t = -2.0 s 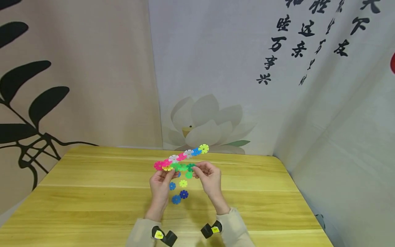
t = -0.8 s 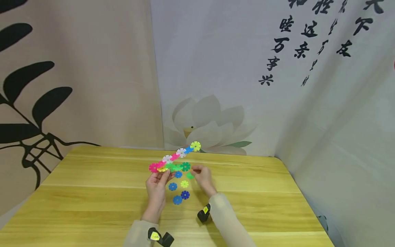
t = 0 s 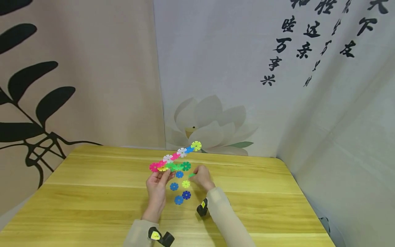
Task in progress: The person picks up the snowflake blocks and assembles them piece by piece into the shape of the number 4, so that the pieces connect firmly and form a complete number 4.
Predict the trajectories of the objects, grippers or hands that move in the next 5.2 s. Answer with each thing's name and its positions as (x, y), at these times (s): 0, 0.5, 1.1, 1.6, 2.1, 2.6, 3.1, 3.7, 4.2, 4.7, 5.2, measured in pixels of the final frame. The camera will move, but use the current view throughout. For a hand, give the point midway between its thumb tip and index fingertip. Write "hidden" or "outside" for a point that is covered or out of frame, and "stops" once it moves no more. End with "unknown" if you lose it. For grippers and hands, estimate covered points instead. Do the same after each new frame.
multicolored snowflake block assembly: (173, 161) (173, 161) (173, 161) (173, 161) (174, 162) (175, 163) (175, 163) (173, 161) (173, 161) (171, 166) (163, 165)
light green snowflake block: (192, 176) (193, 178) (196, 166) (194, 168) (195, 168) (194, 170) (193, 171) (194, 163) (194, 163) (192, 166) (184, 166)
left hand: (166, 168) (166, 168) (166, 168) (166, 168) (167, 169) (168, 170) (168, 170) (167, 168) (168, 169) (179, 172) (173, 170)
right hand: (188, 176) (191, 174) (194, 164) (193, 165) (193, 165) (191, 166) (190, 168) (190, 163) stops

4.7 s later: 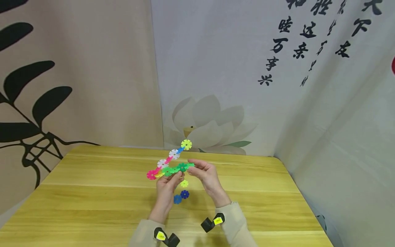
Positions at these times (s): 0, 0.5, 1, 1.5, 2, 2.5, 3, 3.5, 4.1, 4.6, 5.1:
multicolored snowflake block assembly: (169, 165) (162, 164) (160, 161) (160, 161) (161, 162) (160, 162) (163, 162) (165, 164) stops
light green snowflake block: (190, 165) (183, 165) (181, 163) (181, 163) (182, 163) (181, 164) (184, 165) (186, 167) stops
yellow snowflake block: (184, 183) (184, 183) (184, 183) (184, 183) (184, 183) (188, 179) (197, 168) (194, 167) (194, 168) stops
left hand: (177, 171) (171, 170) (169, 166) (169, 166) (170, 167) (169, 168) (171, 169) (174, 171) stops
right hand: (185, 164) (187, 163) (181, 177) (179, 179) (180, 184) (185, 177) (196, 167) (193, 166) (194, 167) (194, 171) (192, 167)

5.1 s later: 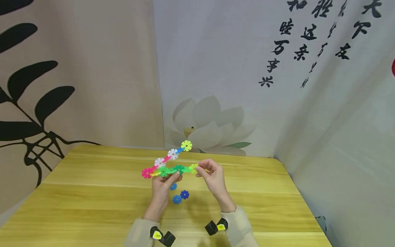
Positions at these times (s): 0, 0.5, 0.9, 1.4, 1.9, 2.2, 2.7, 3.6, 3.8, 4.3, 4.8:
light green snowflake block: (187, 170) (192, 167) (192, 169) (185, 167) (184, 167) (184, 167) (184, 165) stops
yellow snowflake block: (194, 169) (199, 165) (198, 168) (193, 165) (191, 166) (191, 166) (191, 165) (190, 161) stops
dark blue snowflake block: (185, 195) (185, 195) (185, 195) (185, 195) (185, 193) (186, 194) (189, 177) (182, 171) stops
left hand: (175, 172) (176, 171) (177, 171) (171, 168) (169, 168) (169, 168) (169, 167) stops
right hand: (193, 167) (198, 163) (196, 165) (189, 178) (182, 194) (183, 195) (187, 177) (180, 175) (180, 176) (180, 178) (183, 175)

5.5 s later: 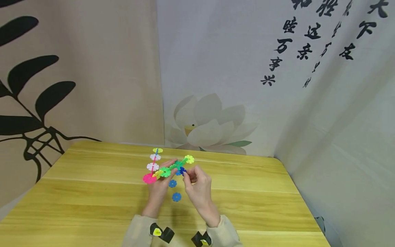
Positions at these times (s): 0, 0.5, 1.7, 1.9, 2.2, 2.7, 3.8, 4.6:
blue snowflake block: (177, 197) (177, 197) (177, 197) (177, 197) (177, 197) (175, 197) (190, 179) (186, 179)
right hand: (181, 174) (181, 174) (182, 171) (181, 172) (177, 185) (173, 198) (188, 179) (184, 179)

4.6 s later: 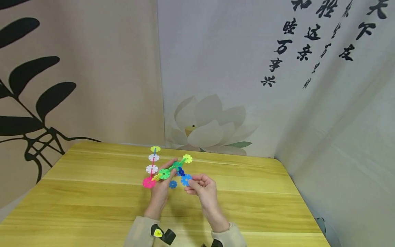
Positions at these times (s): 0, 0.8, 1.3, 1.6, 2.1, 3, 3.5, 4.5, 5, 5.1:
multicolored snowflake block assembly: (164, 170) (164, 169) (163, 169) (166, 167) (170, 169) (174, 167) (166, 165) (158, 163) stops
light green snowflake block: (182, 162) (184, 161) (182, 161) (185, 162) (190, 168) (193, 170) (187, 167) (180, 166) stops
yellow snowflake block: (187, 158) (189, 158) (189, 156) (192, 158) (198, 165) (201, 168) (194, 166) (187, 164) stops
dark blue snowflake block: (181, 172) (181, 172) (180, 172) (181, 173) (184, 178) (186, 177) (179, 174) (171, 173) stops
blue snowflake block: (186, 180) (185, 179) (184, 179) (184, 180) (186, 186) (185, 185) (179, 181) (170, 179) stops
left hand: (172, 164) (174, 164) (173, 163) (171, 167) (175, 171) (179, 173) (173, 170) (164, 168) stops
right hand: (185, 179) (182, 180) (181, 180) (181, 182) (190, 167) (190, 170) (193, 164) (174, 172) (177, 176) (180, 175)

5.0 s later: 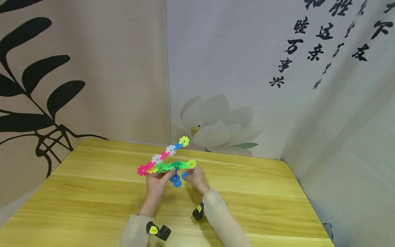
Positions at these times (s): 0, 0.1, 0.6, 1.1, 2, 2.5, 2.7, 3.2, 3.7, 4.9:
blue snowflake block: (186, 176) (188, 175) (199, 169) (190, 162) (182, 157) (182, 157) (182, 157) (184, 160) (177, 159) (177, 158)
right hand: (183, 175) (185, 174) (196, 167) (188, 160) (178, 157) (177, 157) (177, 158) (179, 161) (191, 155) (175, 183)

